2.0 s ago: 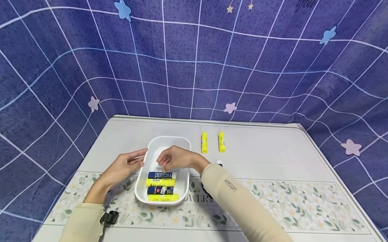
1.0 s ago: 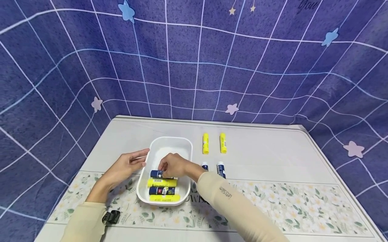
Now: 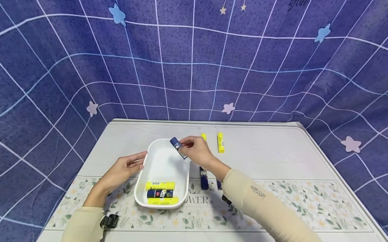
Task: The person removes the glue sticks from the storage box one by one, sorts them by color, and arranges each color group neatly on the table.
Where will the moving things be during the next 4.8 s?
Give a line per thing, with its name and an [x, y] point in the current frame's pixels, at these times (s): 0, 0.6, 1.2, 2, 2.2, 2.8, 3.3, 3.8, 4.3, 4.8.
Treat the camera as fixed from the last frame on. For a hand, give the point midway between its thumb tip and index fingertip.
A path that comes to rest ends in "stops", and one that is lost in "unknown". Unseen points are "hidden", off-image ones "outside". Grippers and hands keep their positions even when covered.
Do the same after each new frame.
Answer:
dark blue glue stick: [179, 148] [204, 154] [226, 156] [239, 173] [238, 175] stops
right hand: [175, 147] [200, 151] [222, 152] [234, 169] [234, 170] [235, 169] [235, 148] [210, 136] [189, 138] [175, 147]

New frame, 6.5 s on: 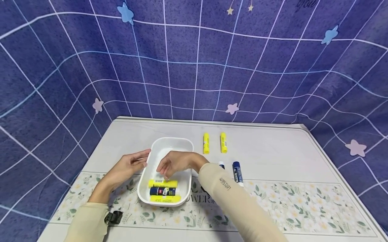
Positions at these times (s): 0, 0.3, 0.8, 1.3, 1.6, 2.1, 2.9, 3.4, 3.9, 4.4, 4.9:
yellow glue stick: [163, 184] [163, 184] [163, 183] [165, 179] [167, 169] [173, 153] [198, 129] [209, 124] [221, 123] [232, 124] [239, 130]
right hand: [158, 176] [157, 181] [155, 184] [157, 178] [160, 167] [166, 150] [192, 125] [204, 121] [216, 119] [228, 121] [235, 127]

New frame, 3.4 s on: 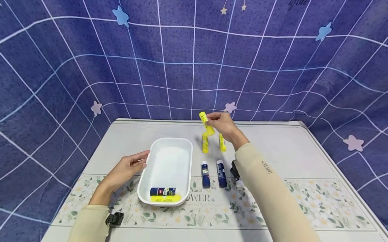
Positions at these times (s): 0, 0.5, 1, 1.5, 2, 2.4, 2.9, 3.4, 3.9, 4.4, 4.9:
yellow glue stick: [207, 124] [218, 122] [229, 123] [236, 128] [235, 136] [233, 140] stops
right hand: [202, 121] [214, 118] [225, 120] [232, 125] [232, 133] [229, 138] [230, 140] [231, 139] [232, 126] [216, 119] [203, 122]

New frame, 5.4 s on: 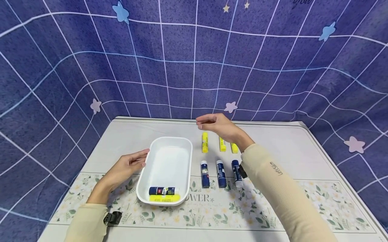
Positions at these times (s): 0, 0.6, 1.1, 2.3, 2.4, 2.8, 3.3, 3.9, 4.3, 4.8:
dark blue glue stick with red logo: [163, 191] [163, 191] [163, 191] [163, 191] [163, 191] [163, 191] [163, 191] [163, 190] [163, 188] [164, 174]
right hand: [193, 124] [184, 133] [178, 144] [157, 175] [156, 178] [153, 186] [153, 191] [153, 191] [153, 188] [154, 173]

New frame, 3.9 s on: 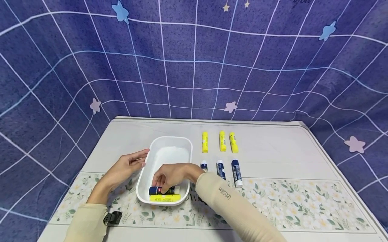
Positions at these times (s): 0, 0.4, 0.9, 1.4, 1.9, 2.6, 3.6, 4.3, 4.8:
dark blue glue stick with red logo: [163, 190] [162, 188] [163, 174] [168, 162] [175, 153] [192, 146] [219, 147] [232, 152] [241, 160]
right hand: [153, 190] [152, 187] [154, 173] [159, 160] [167, 150] [184, 141] [212, 141] [227, 145] [236, 153]

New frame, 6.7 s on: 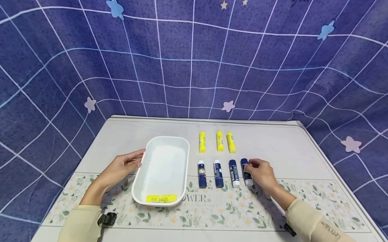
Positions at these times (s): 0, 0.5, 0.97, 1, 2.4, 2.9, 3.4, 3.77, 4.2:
right hand: [244, 164] [244, 142] [228, 134] [227, 133] [181, 143] [171, 150] [161, 159] [156, 170] [154, 181]

